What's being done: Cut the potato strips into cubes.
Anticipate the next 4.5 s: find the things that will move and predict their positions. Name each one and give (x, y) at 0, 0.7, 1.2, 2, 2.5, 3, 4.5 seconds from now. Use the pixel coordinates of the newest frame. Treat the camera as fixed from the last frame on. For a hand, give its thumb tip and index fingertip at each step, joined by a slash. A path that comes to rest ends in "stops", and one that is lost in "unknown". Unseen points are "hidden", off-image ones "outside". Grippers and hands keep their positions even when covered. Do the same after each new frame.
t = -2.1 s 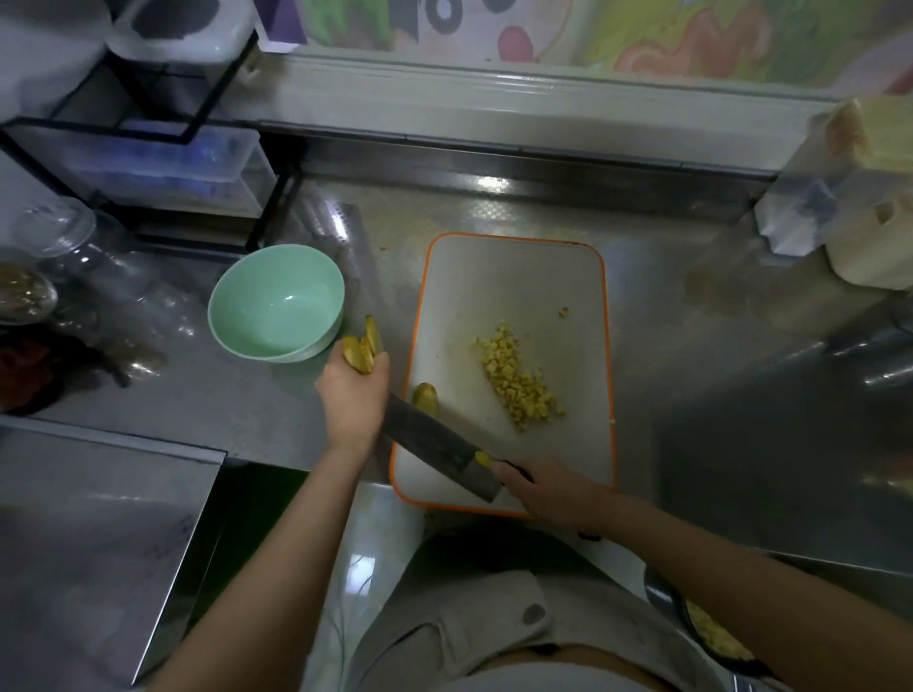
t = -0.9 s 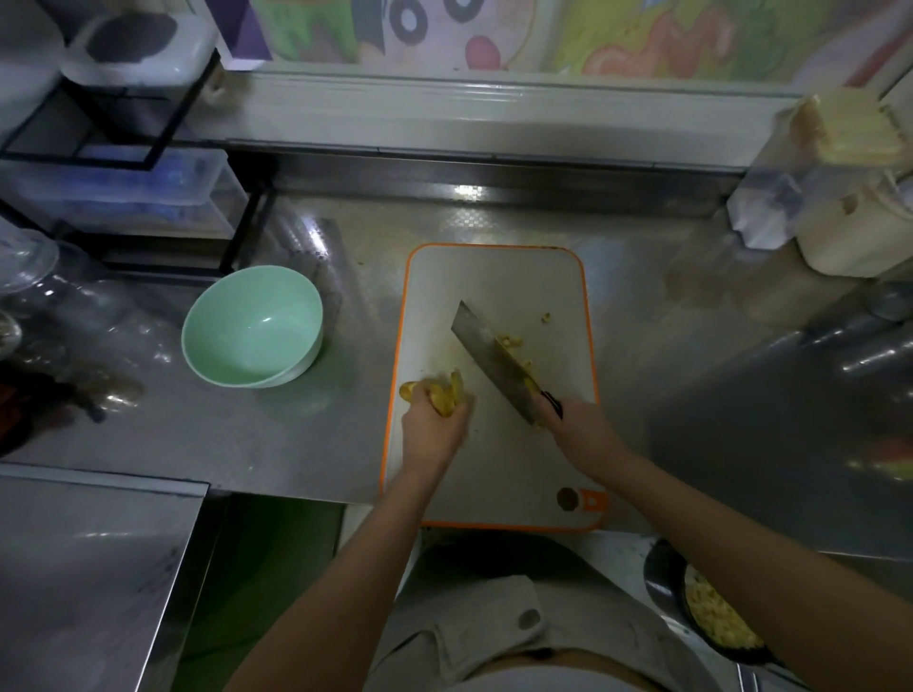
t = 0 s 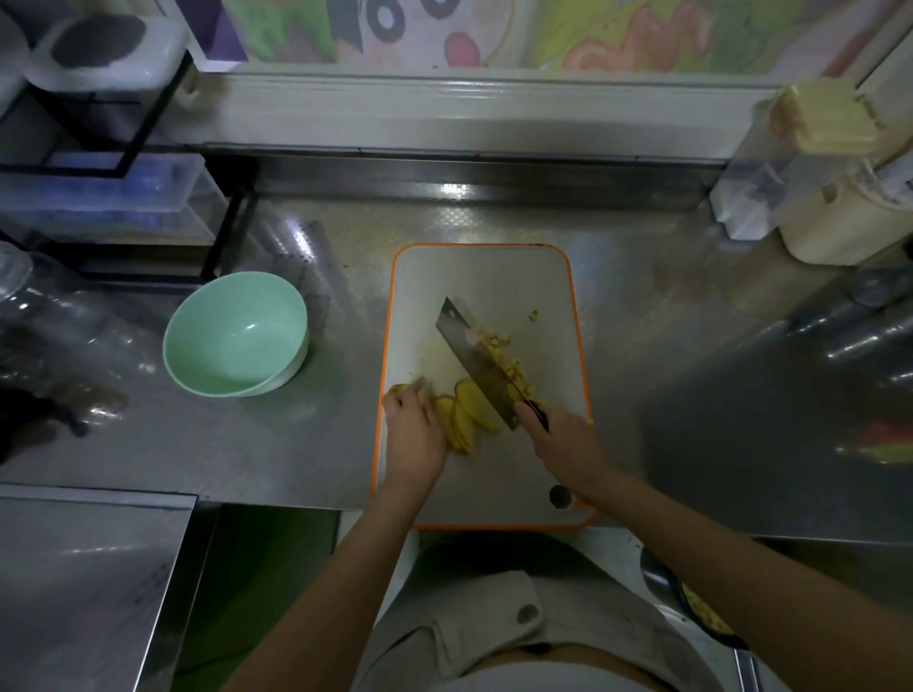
cleaver with black handle: (491, 380) (504, 377) (510, 378) (509, 374) (507, 375) (499, 381) (494, 377)
stack of potato slices: (462, 418) (469, 414) (479, 409) (460, 428) (460, 428) (461, 409) (455, 428)
small oval potato slice: (399, 391) (399, 391) (399, 391) (399, 391) (399, 391) (399, 391) (423, 372)
left hand: (427, 401)/(420, 380) (452, 398)/(441, 375) (482, 395)/(476, 375) (457, 379)/(464, 369) (458, 387)/(452, 370) (472, 428)/(447, 407) (437, 392)/(424, 362)

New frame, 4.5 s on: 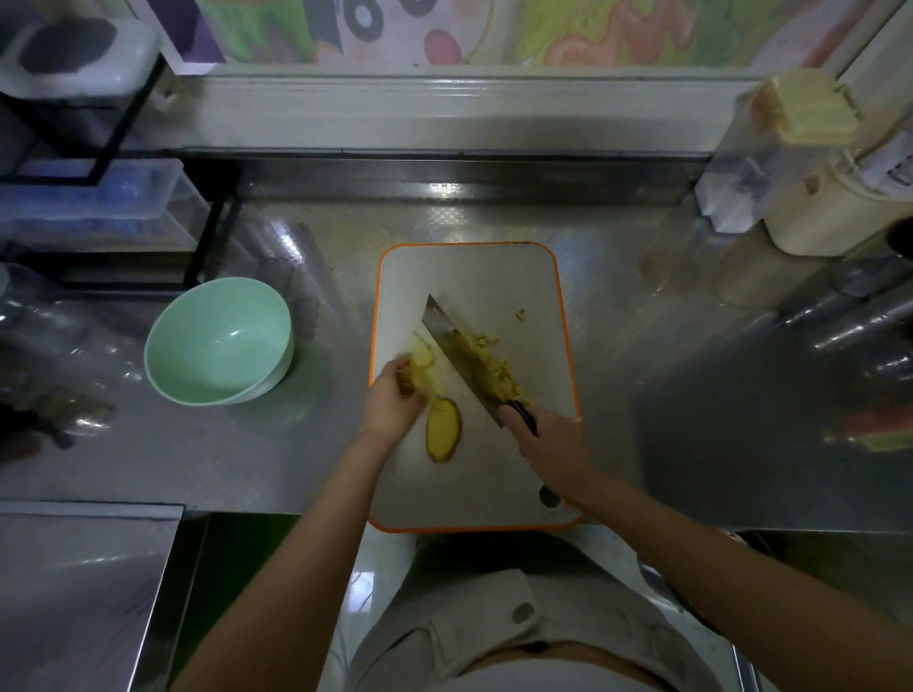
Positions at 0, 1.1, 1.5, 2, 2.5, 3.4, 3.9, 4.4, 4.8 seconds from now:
cleaver with black handle: (481, 378) (486, 386) (487, 399) (492, 404) (495, 410) (477, 418) (458, 416) (448, 417) (457, 403)
stack of potato slices: (444, 429) (442, 417) (459, 425) (463, 421) (467, 441) (452, 439) stops
left hand: (425, 394)/(411, 364) (455, 420)/(426, 415) (478, 440)/(440, 411) (467, 433)/(460, 397) (465, 453)/(477, 412) (443, 439)/(427, 421) (444, 435)/(432, 431) (443, 439)/(433, 430) (452, 440)/(438, 433)
right hand: (502, 407)/(519, 441) (507, 414)/(518, 445) (509, 430)/(517, 459) (514, 434)/(527, 464) (515, 439)/(528, 470) (509, 441)/(521, 476) (491, 436)/(512, 465) (476, 438)/(492, 461) (491, 419)/(512, 451)

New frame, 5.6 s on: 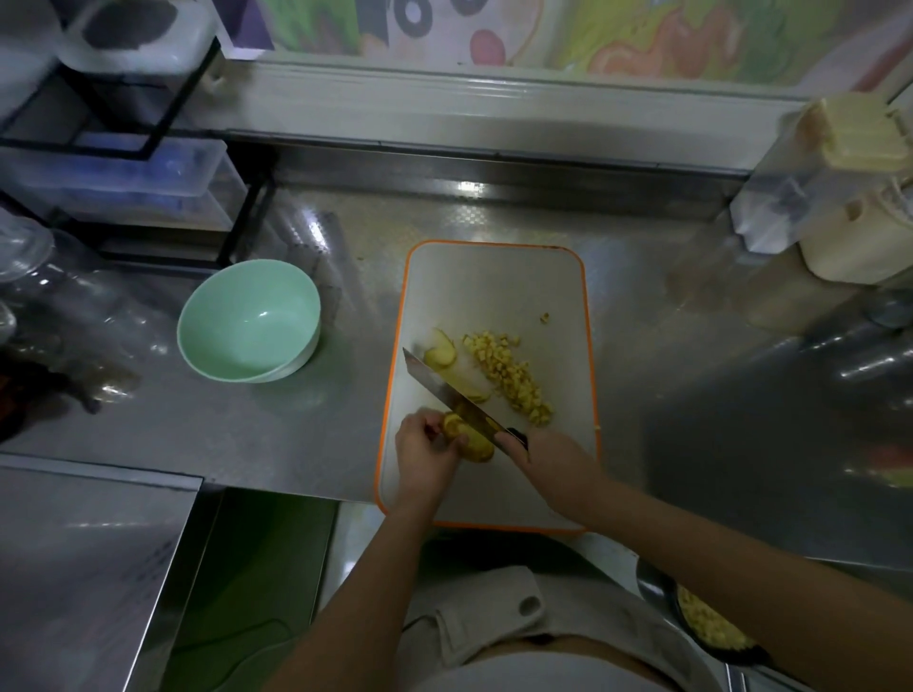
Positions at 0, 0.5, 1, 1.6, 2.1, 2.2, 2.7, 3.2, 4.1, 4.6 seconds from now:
cleaver with black handle: (469, 410) (454, 414) (472, 393) (473, 408) (469, 413) (469, 413) (464, 411) (472, 388) (475, 413) (464, 415)
left hand: (469, 439)/(454, 431) (461, 438)/(451, 430) (470, 439)/(451, 427) (462, 432)/(448, 426) (453, 432)/(448, 432) (455, 430)/(449, 430) (457, 431)/(447, 432) (456, 439)/(444, 431) (452, 444)/(440, 438) (448, 440)/(441, 436)
right hand: (498, 428)/(513, 453) (484, 441)/(499, 459) (502, 417)/(525, 450) (505, 426)/(523, 460) (498, 429)/(515, 459) (496, 428)/(514, 458) (485, 436)/(497, 449) (501, 410)/(532, 442) (501, 438)/(530, 467) (491, 439)/(519, 468)

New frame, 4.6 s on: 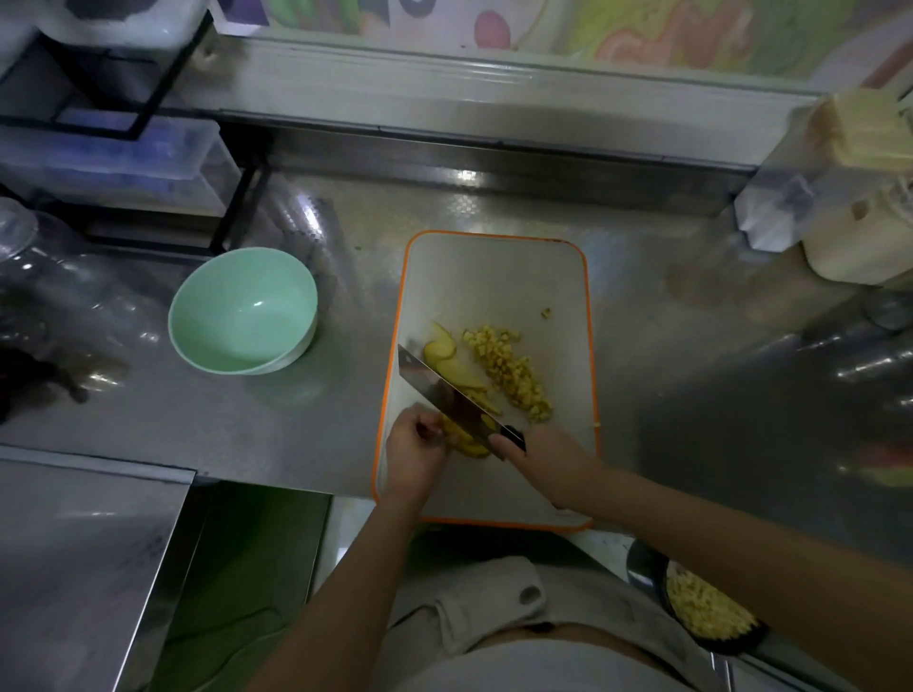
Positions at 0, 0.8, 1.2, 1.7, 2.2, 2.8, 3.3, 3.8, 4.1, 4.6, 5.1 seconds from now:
cleaver with black handle: (464, 411) (478, 398) (486, 398) (491, 415) (490, 419) (479, 407) (472, 407) (475, 402) (476, 391) (478, 406) (474, 406)
left hand: (446, 435)/(440, 431) (449, 422)/(440, 430) (460, 427)/(445, 424) (480, 438)/(453, 416) (464, 424)/(456, 418) (457, 424)/(451, 421) (452, 423)/(449, 419) (455, 426)/(450, 419) (455, 423)/(448, 420) (456, 425)/(446, 427) (452, 425)/(446, 428)
right hand: (491, 435)/(519, 465) (505, 429)/(528, 462) (518, 428)/(535, 457) (518, 445)/(537, 471) (515, 452)/(529, 482) (504, 437)/(520, 466) (497, 440)/(520, 470) (504, 436)/(525, 461) (502, 424)/(517, 452) (502, 437)/(524, 467) (495, 434)/(518, 464)

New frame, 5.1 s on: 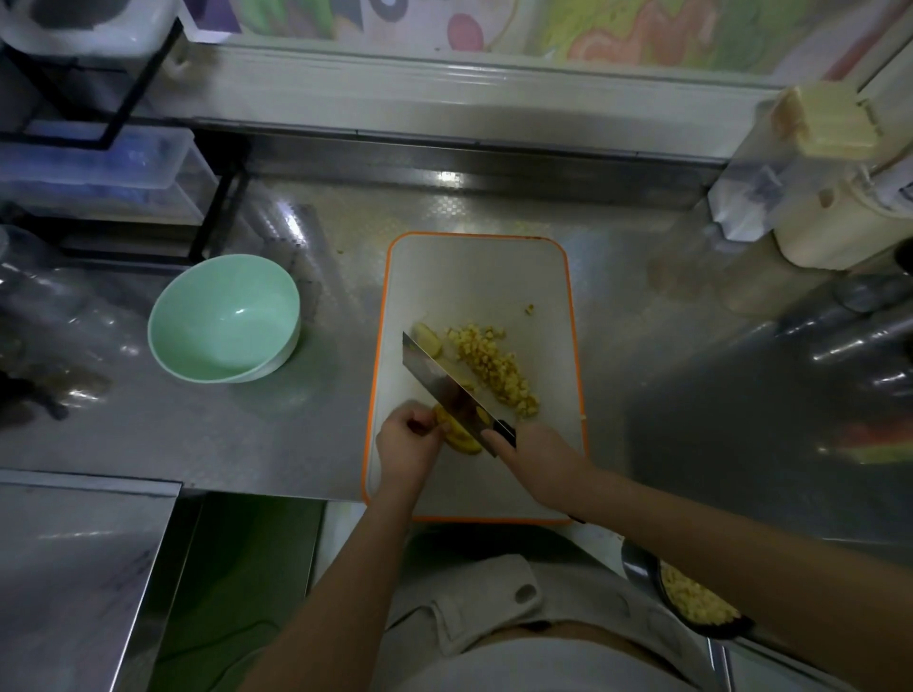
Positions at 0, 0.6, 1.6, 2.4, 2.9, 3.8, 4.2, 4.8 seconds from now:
cleaver with black handle: (461, 404) (450, 402) (469, 396) (455, 406) (447, 401) (441, 402) (443, 395) (459, 403)
right hand: (483, 430)/(506, 459) (476, 437)/(490, 461) (496, 427)/(513, 448) (481, 437)/(498, 462) (471, 431)/(494, 460) (465, 437)/(484, 445) (474, 427)/(497, 450) (485, 440)/(507, 465)

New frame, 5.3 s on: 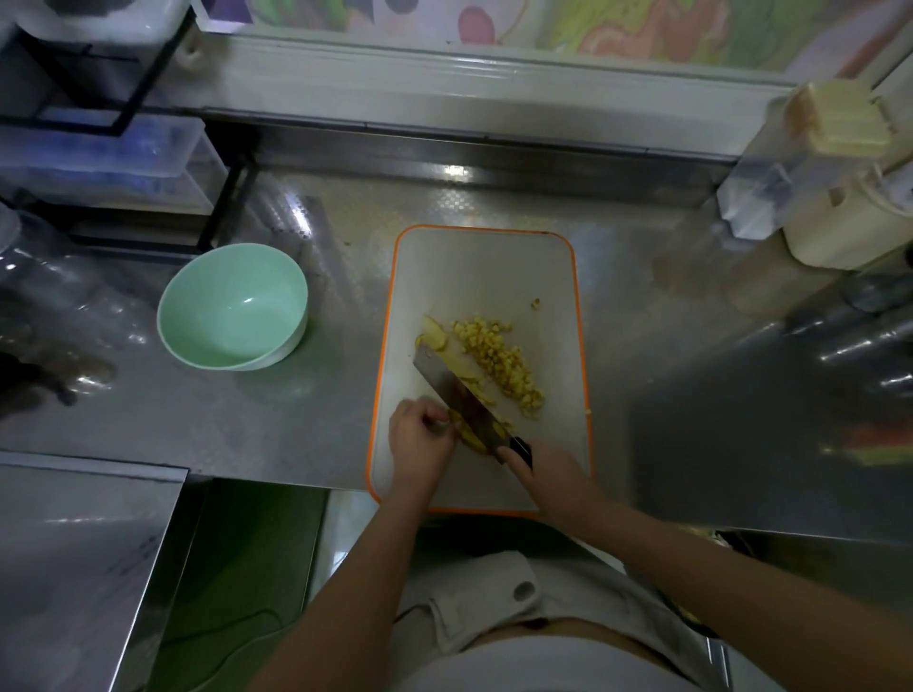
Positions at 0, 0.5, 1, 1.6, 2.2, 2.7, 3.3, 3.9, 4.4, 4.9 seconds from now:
cleaver with black handle: (472, 411) (474, 395) (471, 409) (455, 400) (467, 370) (473, 369) (488, 343) (514, 330) (540, 337) (537, 349)
stack of potato slices: (471, 434) (468, 428) (474, 431) (472, 424) (476, 427) (476, 427) (476, 427) (476, 427) (482, 429) (472, 400)
left hand: (454, 426)/(447, 423) (458, 425)/(450, 424) (458, 430)/(452, 432) (451, 433)/(451, 436) (437, 397)/(446, 403) (429, 344)/(466, 337) (472, 352)/(489, 344) (489, 371)/(501, 353) (475, 441)/(499, 391) (449, 443)/(453, 408)
right hand: (499, 449)/(509, 462) (499, 429)/(511, 453) (496, 447)/(513, 470) (486, 433)/(487, 426) (497, 402)/(520, 440) (500, 385)/(517, 428) (513, 357)/(529, 398) (535, 350)/(551, 390) (555, 360)/(570, 400) (549, 374)/(566, 410)

